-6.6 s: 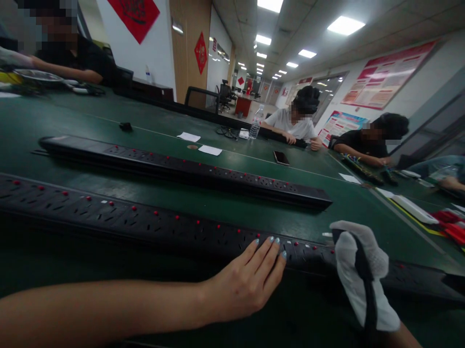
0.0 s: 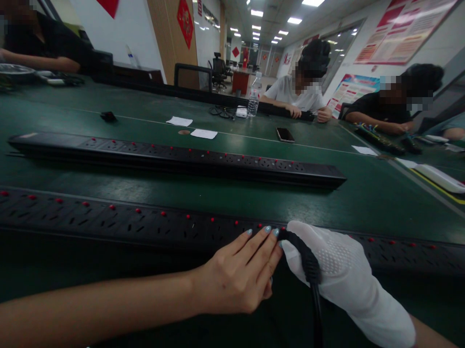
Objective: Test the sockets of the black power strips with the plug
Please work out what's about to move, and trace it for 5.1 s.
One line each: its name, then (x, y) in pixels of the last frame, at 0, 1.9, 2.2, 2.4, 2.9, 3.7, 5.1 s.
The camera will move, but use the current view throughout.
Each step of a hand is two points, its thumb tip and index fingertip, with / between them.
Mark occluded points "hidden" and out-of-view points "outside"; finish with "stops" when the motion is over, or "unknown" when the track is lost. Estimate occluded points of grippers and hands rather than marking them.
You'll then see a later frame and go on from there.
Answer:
black plug with cord: hidden (294, 247) (295, 248) (298, 249) (302, 246) (282, 225) (270, 242)
long black power strip: (214, 235) (214, 235) (214, 235) (216, 234) (215, 235) (187, 232) (208, 233)
left hand: (269, 277)/(282, 247) (273, 271)/(283, 248) (272, 272)/(282, 248) (272, 272)/(282, 248) (266, 274)/(278, 250) (251, 275)/(258, 252) (255, 273)/(260, 256)

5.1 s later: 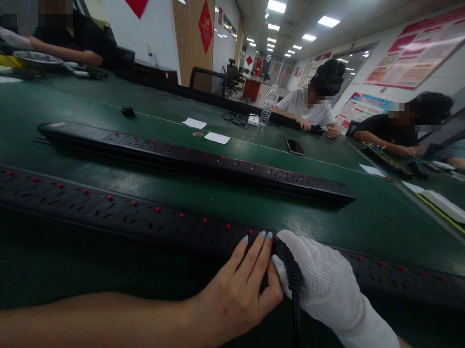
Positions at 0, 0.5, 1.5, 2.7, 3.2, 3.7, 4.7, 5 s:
long black power strip: (222, 240) (220, 240) (211, 240) (210, 236) (211, 235) (206, 234) stops
left hand: (266, 285)/(273, 269) (265, 280)/(271, 261) (277, 274)/(260, 221) (264, 260)/(257, 219) (271, 270)/(263, 228) (275, 283)/(278, 246) (278, 280)/(272, 240) (277, 280)/(273, 239)
right hand: (291, 261)/(284, 232) (287, 261)/(285, 232) (284, 256)/(281, 234) (284, 247)/(280, 231) (281, 252)/(281, 241) (273, 256)/(278, 241) stops

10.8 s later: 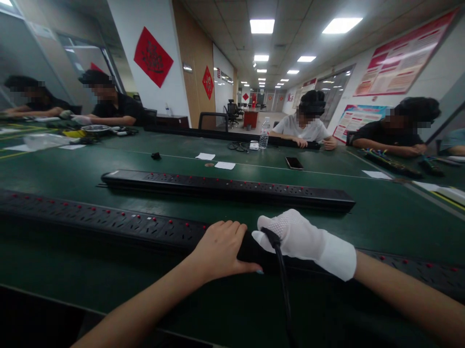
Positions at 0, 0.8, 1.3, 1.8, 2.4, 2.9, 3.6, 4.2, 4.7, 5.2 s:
black plug with cord: (270, 237) (264, 246) (264, 246) (309, 249) stops
long black power strip: (214, 242) (224, 243) (253, 245) (253, 247) (245, 241) stops
left hand: (264, 269)/(246, 234) (247, 262)/(228, 230) (284, 266)/(252, 233) (285, 271)/(288, 237) (278, 267)/(290, 243) stops
right hand: (257, 234)/(266, 235) (291, 276)/(293, 250) (324, 278)/(321, 246) (311, 267)/(304, 238) (298, 245)/(300, 242) (298, 247)/(299, 243) stops

